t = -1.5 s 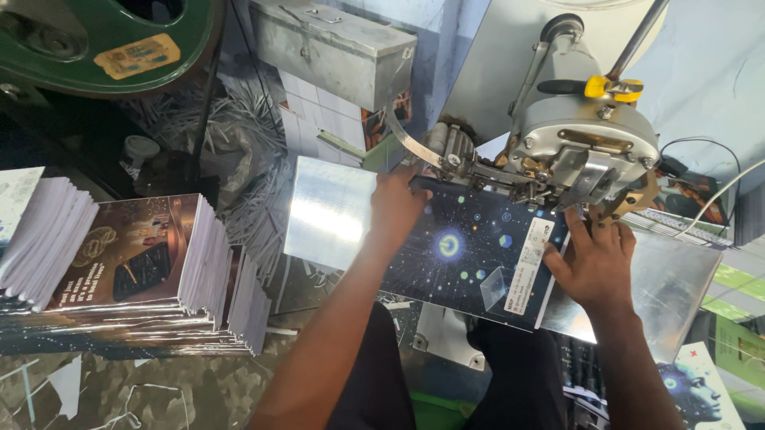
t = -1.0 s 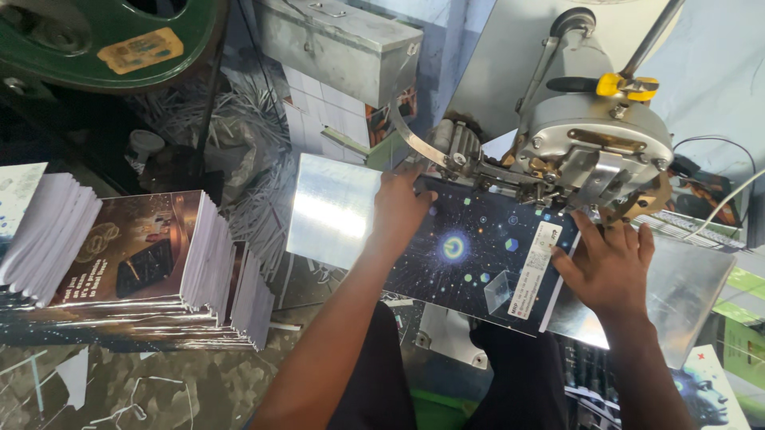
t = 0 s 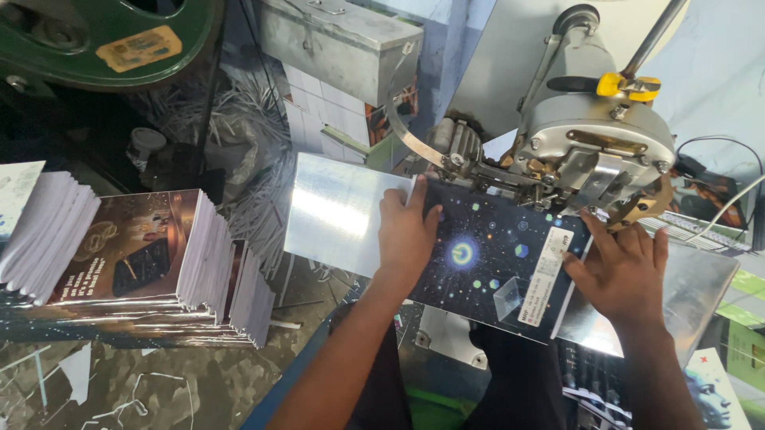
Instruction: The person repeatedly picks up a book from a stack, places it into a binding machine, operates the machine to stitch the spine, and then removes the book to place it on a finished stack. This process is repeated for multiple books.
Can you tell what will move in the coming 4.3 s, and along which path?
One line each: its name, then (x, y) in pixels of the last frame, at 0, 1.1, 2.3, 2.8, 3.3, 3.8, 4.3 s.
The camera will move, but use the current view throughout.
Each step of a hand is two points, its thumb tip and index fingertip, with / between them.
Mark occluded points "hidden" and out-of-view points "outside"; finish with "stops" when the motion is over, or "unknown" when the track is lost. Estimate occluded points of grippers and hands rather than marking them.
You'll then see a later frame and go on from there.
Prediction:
dark blue notebook with futuristic face cover: (488, 262) (523, 266) (541, 275) (544, 278) (563, 281) (583, 284) (595, 288)
left hand: (438, 210)/(421, 177) (445, 217)/(440, 199) (466, 223)/(473, 199) (468, 224)/(477, 201) (485, 230)/(495, 205) (502, 234)/(512, 209) (512, 237)/(522, 213)
right hand: (564, 261)/(587, 214) (603, 265)/(631, 225) (558, 259)/(585, 212) (562, 263)/(588, 214) (578, 264)/(610, 219) (548, 251)/(575, 212) (556, 254)/(582, 212)

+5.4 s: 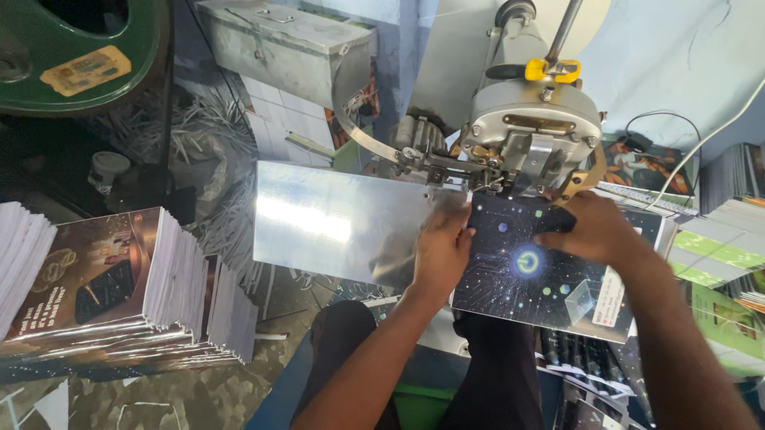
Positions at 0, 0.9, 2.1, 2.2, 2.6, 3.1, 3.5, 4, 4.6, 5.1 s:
dark blue notebook with futuristic face cover: (552, 265) (644, 270) (654, 292) (651, 290) (641, 294) (647, 306) (709, 326) outside outside (613, 429)
left hand: (470, 231)/(471, 206) (600, 285)/(568, 254) (584, 262)/(581, 255) (579, 259)/(576, 255) (568, 259)/(566, 253) (569, 258)/(569, 253) (598, 257)/(590, 258) (588, 259)/(579, 244) stops
right hand: (542, 244)/(545, 197) (686, 262)/(681, 215) (620, 339)/(616, 294) (608, 340)/(610, 294) (640, 347)/(696, 328) (652, 381)/(647, 363) (695, 399)/(697, 382) outside outside outside

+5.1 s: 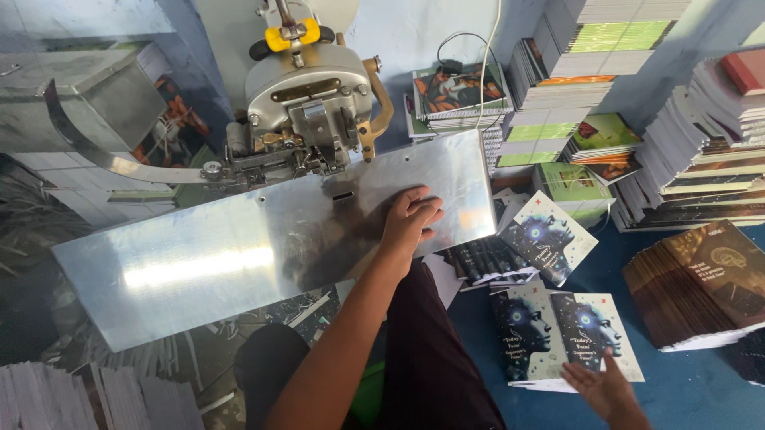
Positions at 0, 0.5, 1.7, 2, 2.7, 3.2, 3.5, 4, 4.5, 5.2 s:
left hand: (432, 207)/(427, 192) (434, 210)/(430, 193) (271, 249)/(254, 231) (248, 253)/(228, 230) (150, 308)/(127, 288) (14, 395)/outside outside outside outside outside
right hand: (609, 349)/(596, 366) (643, 275)/(622, 284) (364, 236)/(368, 202) (298, 251)/(285, 227) (186, 264)/(171, 213) (180, 265)/(170, 226) (180, 269)/(170, 230) stops

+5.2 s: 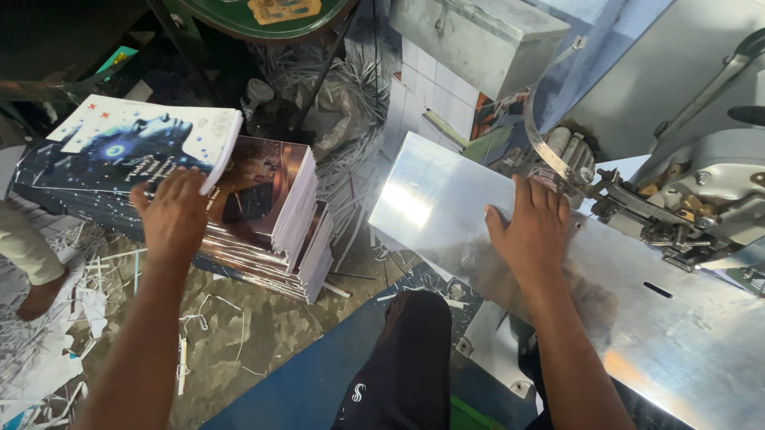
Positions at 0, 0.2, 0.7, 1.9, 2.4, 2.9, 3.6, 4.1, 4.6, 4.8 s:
dark blue notebook with futuristic face cover: (141, 153) (160, 162) (200, 196) (235, 223) (250, 215) (239, 209) (259, 219) (353, 187) (429, 171) (437, 186)
left hand: (197, 189)/(198, 177) (216, 195)/(216, 183) (256, 236)/(266, 223) (326, 292)/(323, 256) (281, 188)/(291, 151) (283, 181)/(285, 156) (244, 152)/(227, 121) (249, 172)/(268, 147) (353, 136)/(345, 90) (380, 128)/(378, 90)
right hand: (489, 209)/(518, 177) (490, 210)/(518, 178) (490, 210)/(521, 176) (329, 248)/(320, 249) (339, 246)/(336, 232) (339, 246)/(369, 215) (371, 276)/(360, 267) (463, 240)/(456, 241) (523, 201)/(515, 213) (546, 186)/(525, 201)

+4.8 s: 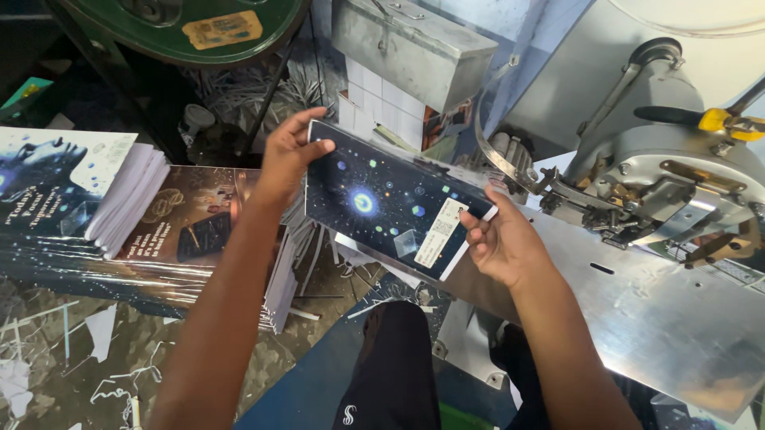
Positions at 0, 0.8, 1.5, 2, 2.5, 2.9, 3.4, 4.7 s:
dark blue notebook with futuristic face cover: (392, 201) (414, 220) (415, 220) (416, 223) (431, 230) (475, 244) (519, 261) (540, 272)
left hand: (330, 148)/(324, 111) (372, 157)/(364, 144) (374, 163)/(364, 136) (372, 164)/(365, 136) (389, 170)/(383, 144) (433, 183)/(425, 156) (475, 196)/(469, 168) (492, 208)/(484, 181)
right hand: (491, 189)/(475, 205) (484, 213)/(489, 251) (440, 221)/(466, 178) (439, 221)/(464, 179) (459, 237)/(482, 202) (508, 251)/(533, 217) (589, 267)/(622, 245) (642, 258)/(643, 246)

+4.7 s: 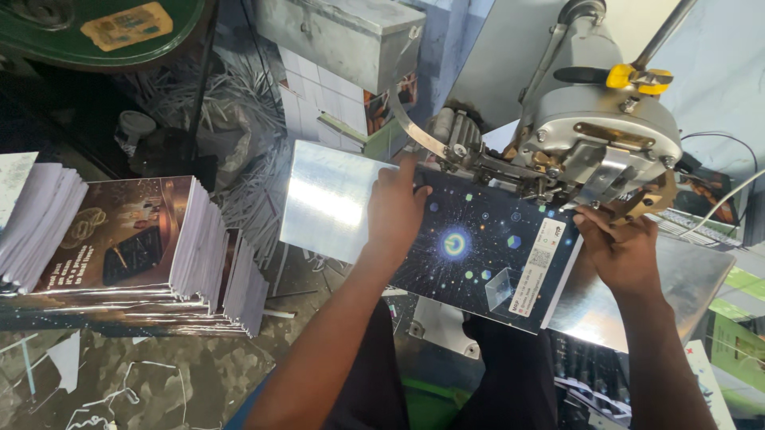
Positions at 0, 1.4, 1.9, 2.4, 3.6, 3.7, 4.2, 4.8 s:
dark blue notebook with futuristic face cover: (480, 251) (532, 264) (556, 272) (572, 279) (595, 283) (597, 283) stops
left hand: (427, 192)/(415, 164) (469, 215)/(471, 185) (493, 222)/(495, 192) (498, 234)/(509, 198) (522, 231)/(531, 210) (524, 230)/(531, 210) (525, 230)/(533, 209) (530, 240)/(539, 208)
right hand: (578, 223)/(578, 212) (637, 236)/(640, 225) (612, 228)/(610, 211) (570, 227)/(577, 211) (592, 231)/(599, 219) (593, 229)/(599, 214) (594, 228)/(600, 217) (621, 271)/(635, 214)

